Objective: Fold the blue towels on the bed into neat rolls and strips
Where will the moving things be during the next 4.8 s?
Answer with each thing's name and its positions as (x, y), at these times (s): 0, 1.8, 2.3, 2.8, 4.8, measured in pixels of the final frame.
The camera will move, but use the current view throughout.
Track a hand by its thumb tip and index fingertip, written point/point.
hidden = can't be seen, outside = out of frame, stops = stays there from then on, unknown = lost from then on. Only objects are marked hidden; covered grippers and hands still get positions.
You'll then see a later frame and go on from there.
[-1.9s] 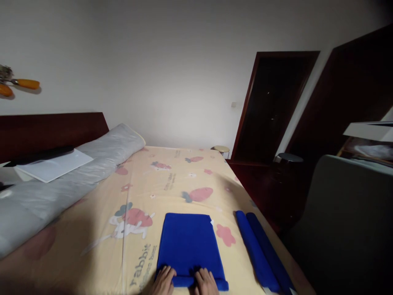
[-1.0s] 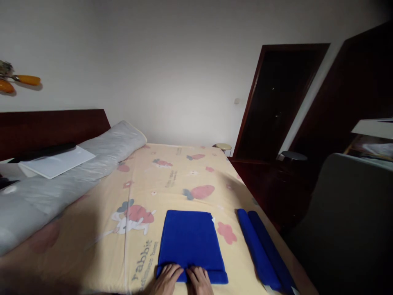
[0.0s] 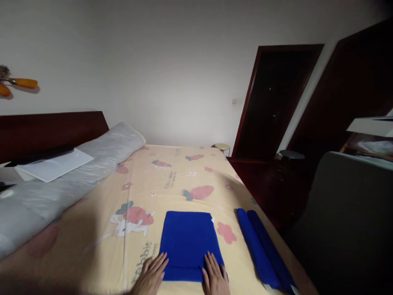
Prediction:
left hand: (161, 273)/(170, 259) (163, 282)/(177, 270) (160, 277)/(171, 268) (163, 282)/(173, 270) (169, 274)/(179, 262)
right hand: (202, 271)/(203, 255) (212, 279)/(205, 269) unknown

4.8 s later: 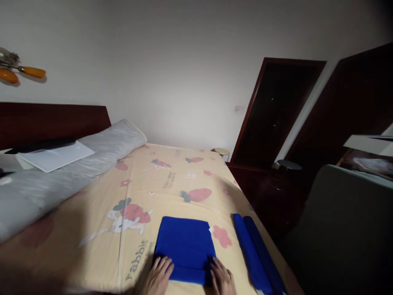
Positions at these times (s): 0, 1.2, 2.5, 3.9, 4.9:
left hand: (164, 274)/(174, 262) (157, 276)/(171, 265) (159, 272)/(166, 260) (155, 279)/(168, 265) (157, 268)/(162, 257)
right hand: (215, 272)/(211, 261) (210, 283)/(205, 271) (204, 272)/(204, 258) (212, 282)/(208, 268) (197, 272)/(194, 260)

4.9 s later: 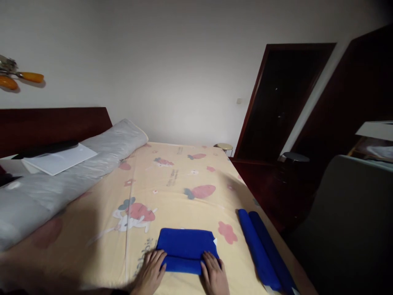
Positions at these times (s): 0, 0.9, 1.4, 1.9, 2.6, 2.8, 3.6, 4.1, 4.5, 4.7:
left hand: (164, 265)/(167, 254) (171, 271)/(177, 255) (160, 264)/(172, 254) (161, 270)/(177, 258) (176, 275)/(189, 265) (181, 279)/(192, 269) (163, 270)/(172, 257) (166, 268)/(171, 254) (168, 269)/(181, 256) (178, 276)/(187, 259)
right hand: (203, 268)/(199, 256) (197, 271)/(194, 257) (221, 270)/(215, 259) (210, 259)/(206, 248) (191, 278)/(187, 268) (190, 279)/(184, 268) (209, 273)/(203, 263) (198, 266)/(196, 254) (196, 270)/(193, 255) (185, 274)/(181, 258)

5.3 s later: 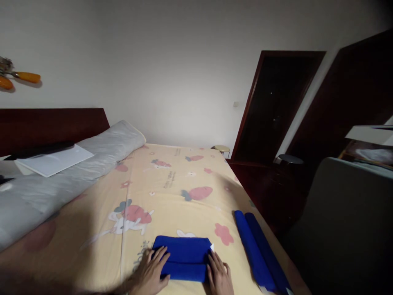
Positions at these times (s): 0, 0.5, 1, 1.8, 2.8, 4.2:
left hand: (164, 276)/(171, 255) (158, 278)/(176, 263) (165, 276)/(177, 261) (157, 262)/(166, 253) (154, 272)/(168, 258) (151, 268)/(161, 247)
right hand: (208, 269)/(205, 256) (203, 277)/(197, 265) (192, 280)/(188, 264) (211, 272)/(208, 257) (205, 275)/(198, 263) (198, 266)/(198, 247)

